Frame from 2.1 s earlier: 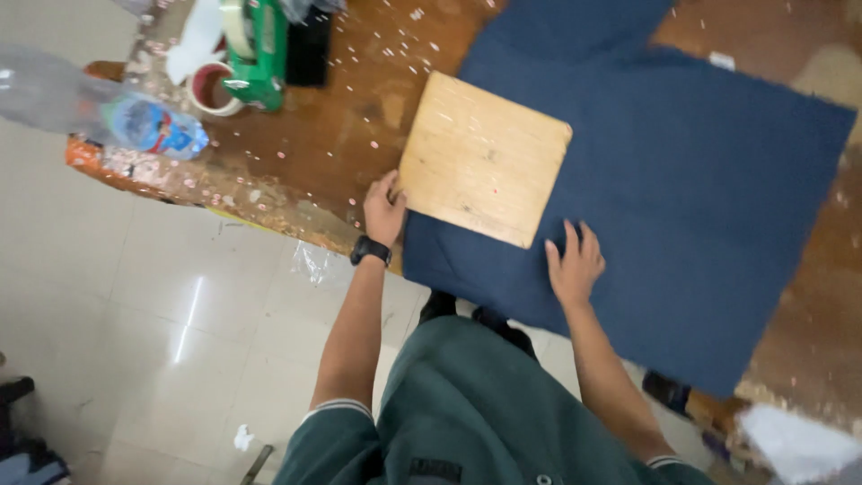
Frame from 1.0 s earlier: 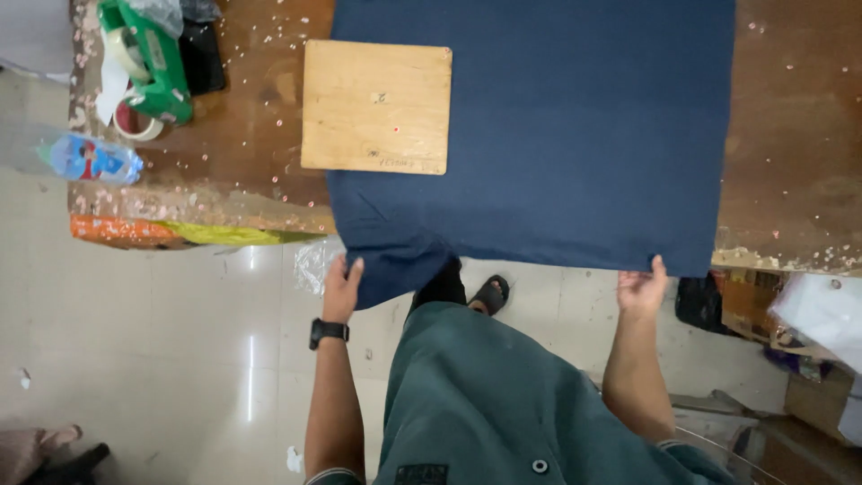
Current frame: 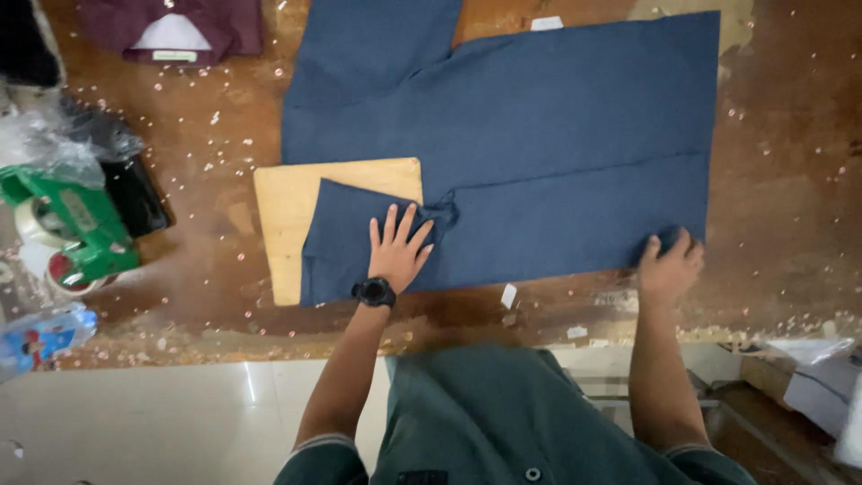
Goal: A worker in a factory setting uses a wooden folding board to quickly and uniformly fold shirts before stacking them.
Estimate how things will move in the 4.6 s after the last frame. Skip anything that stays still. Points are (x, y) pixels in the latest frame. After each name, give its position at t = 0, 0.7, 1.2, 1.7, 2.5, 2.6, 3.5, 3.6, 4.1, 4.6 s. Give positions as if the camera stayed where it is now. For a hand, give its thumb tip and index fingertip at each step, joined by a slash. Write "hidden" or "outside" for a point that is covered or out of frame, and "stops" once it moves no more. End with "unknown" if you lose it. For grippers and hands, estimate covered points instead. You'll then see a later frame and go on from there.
navy shirt with patterned stripe: (505, 168) (515, 165) (510, 156) (505, 154) (497, 220) (507, 219) (490, 218) (487, 216) (478, 199) (463, 230)
left hand: (432, 245)/(431, 222) (440, 241)/(439, 218) (347, 101)/(327, 77) (308, 46)/(306, 57) (407, 223)/(390, 199) (441, 235)/(436, 210) (639, 285)/(626, 252) (667, 296)/(671, 257) (706, 267)/(701, 241) (522, 277)/(513, 272)
right hand: (658, 237)/(684, 230) (703, 247)/(718, 245) (636, 96)/(638, 79) (674, 61)/(675, 42) (630, 258)/(635, 231) (619, 272)/(624, 247) (758, 190)/(776, 167) (738, 180)/(753, 154) (708, 151)/(715, 135) (606, 221)/(590, 217)

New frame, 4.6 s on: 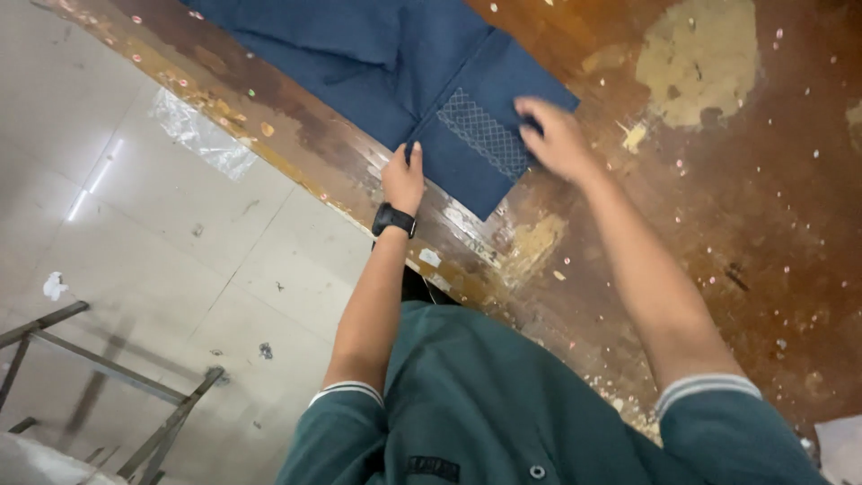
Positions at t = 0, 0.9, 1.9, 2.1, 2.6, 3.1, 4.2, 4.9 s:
wooden folding board: outside outside outside outside (325, 106) (331, 112) (341, 103) (466, 214)
navy shirt with patterned stripe: (397, 74) (364, 37) outside outside outside outside outside outside
left hand: (417, 145)/(412, 146) (437, 175)/(438, 141) outside outside (226, 104)/(220, 77) (232, 73)/(238, 71) outside outside
right hand: (528, 129)/(518, 112) (487, 120)/(480, 118) outside outside (406, 28)/outside (390, 30)/(402, 6) (382, 104)/(390, 102) (503, 264)/(502, 269)

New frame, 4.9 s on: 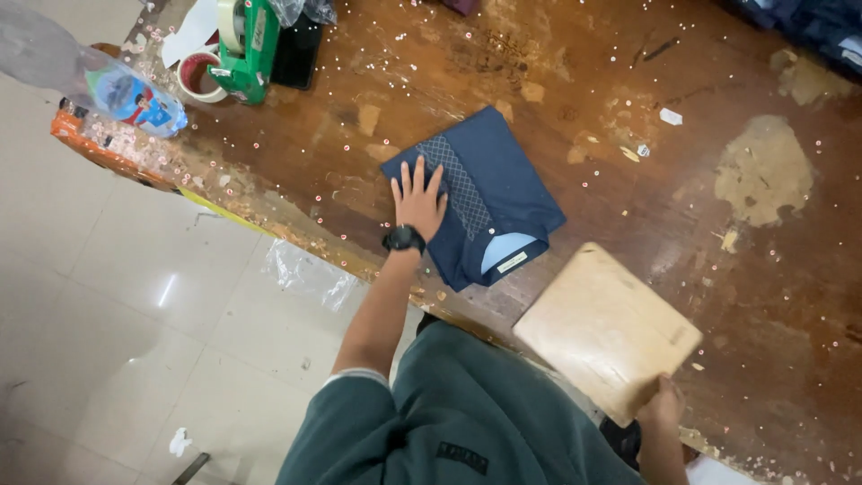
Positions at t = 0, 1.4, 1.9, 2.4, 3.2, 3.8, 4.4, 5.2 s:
wooden folding board: (607, 331) (670, 258) stops
navy shirt with patterned stripe: (473, 198) (571, 275) (630, 287) (816, 320) outside outside outside outside
left hand: (445, 198)/(442, 169) (543, 274)/(538, 240) (656, 298)/(654, 255) (840, 325)/(849, 289) outside outside (734, 335)/(743, 317) (636, 458)/(651, 433)
right hand: (661, 373)/(660, 376) (594, 307)/(617, 287) (672, 318)/(662, 304) outside outside outside (769, 365)/(783, 350) (638, 454)/(648, 427)

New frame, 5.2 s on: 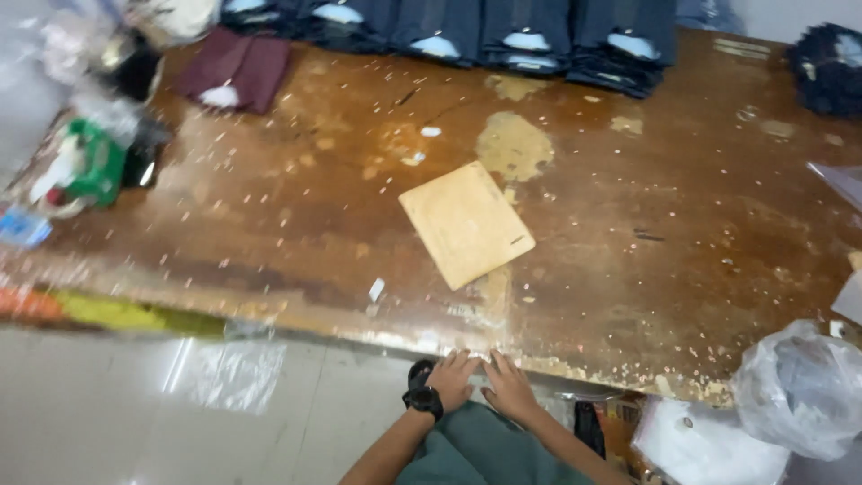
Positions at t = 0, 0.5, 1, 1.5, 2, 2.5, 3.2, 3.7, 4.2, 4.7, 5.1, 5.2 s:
navy shirt with patterned stripe: hidden outside outside outside outside outside (324, 454) (418, 301) (340, 204) (360, 213) (366, 205) (371, 212)
left hand: (471, 387)/(478, 360) outside outside outside outside outside (181, 480)/(188, 458) (299, 340)/(281, 354) (196, 236)/(184, 219) (282, 180)/(276, 163) (279, 169)/(269, 153) (280, 183)/(270, 167)
right hand: (483, 390)/(483, 360) outside outside outside outside outside (464, 475)/(462, 452) (497, 188)/(498, 178) (295, 190)/(294, 166) (412, 230)/(433, 217) (409, 208)/(422, 191) (421, 222)/(433, 205)

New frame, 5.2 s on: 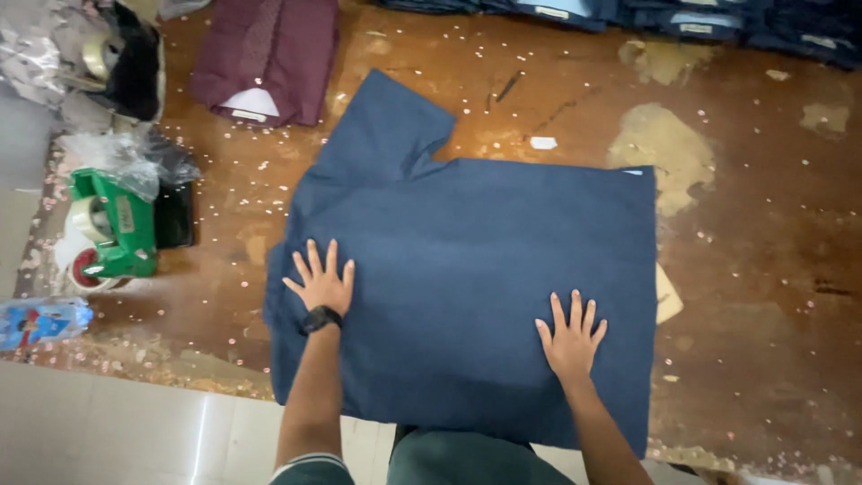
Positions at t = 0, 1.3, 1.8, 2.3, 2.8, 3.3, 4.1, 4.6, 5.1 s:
wooden folding board: (667, 296) outside (399, 270) (333, 330) (308, 289) (311, 294) (286, 271) stops
navy shirt with patterned stripe: (465, 290) (460, 305) (444, 300) (444, 300) (444, 300) (444, 300) (458, 310) (461, 271) (460, 255)
left hand: (351, 266)/(334, 244) (438, 335)/(439, 318) (280, 367)/(272, 349) (244, 352)/(241, 331) (244, 312)/(231, 292) (237, 321)/(226, 303) (299, 463)/(297, 454) (283, 280)/(267, 258) (356, 305)/(356, 292)
right hand: (540, 320)/(554, 297) outside (473, 281)/(476, 289) (385, 277)/(393, 280) (351, 253)/(355, 238) (531, 426)/(553, 420) (577, 471)/(567, 453) (633, 355)/(646, 357) (552, 346)/(578, 337)

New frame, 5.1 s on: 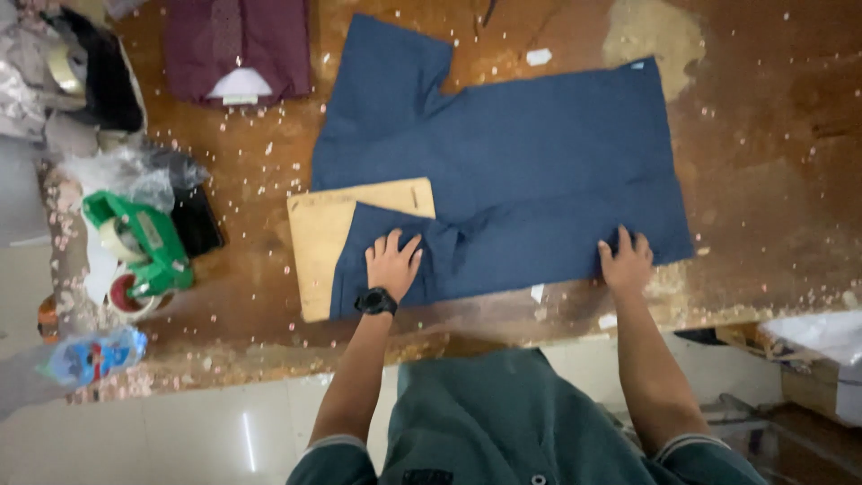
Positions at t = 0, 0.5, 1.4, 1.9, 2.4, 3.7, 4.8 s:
navy shirt with patterned stripe: (498, 182) (502, 170) (501, 227) (504, 234) (506, 233) (498, 239) (458, 253)
left hand: (419, 251)/(416, 239) (359, 97)/(335, 84) (361, 271)/(353, 292) (423, 259)/(415, 237) (451, 271)/(443, 241) (682, 274)/(680, 240) (548, 275)/(536, 271)
right hand: (606, 242)/(626, 228) (612, 84)/(612, 51) (649, 240)/(655, 226) (446, 225)/(447, 211) (468, 232)/(468, 209) (663, 191)/(655, 171) (562, 199)/(547, 185)

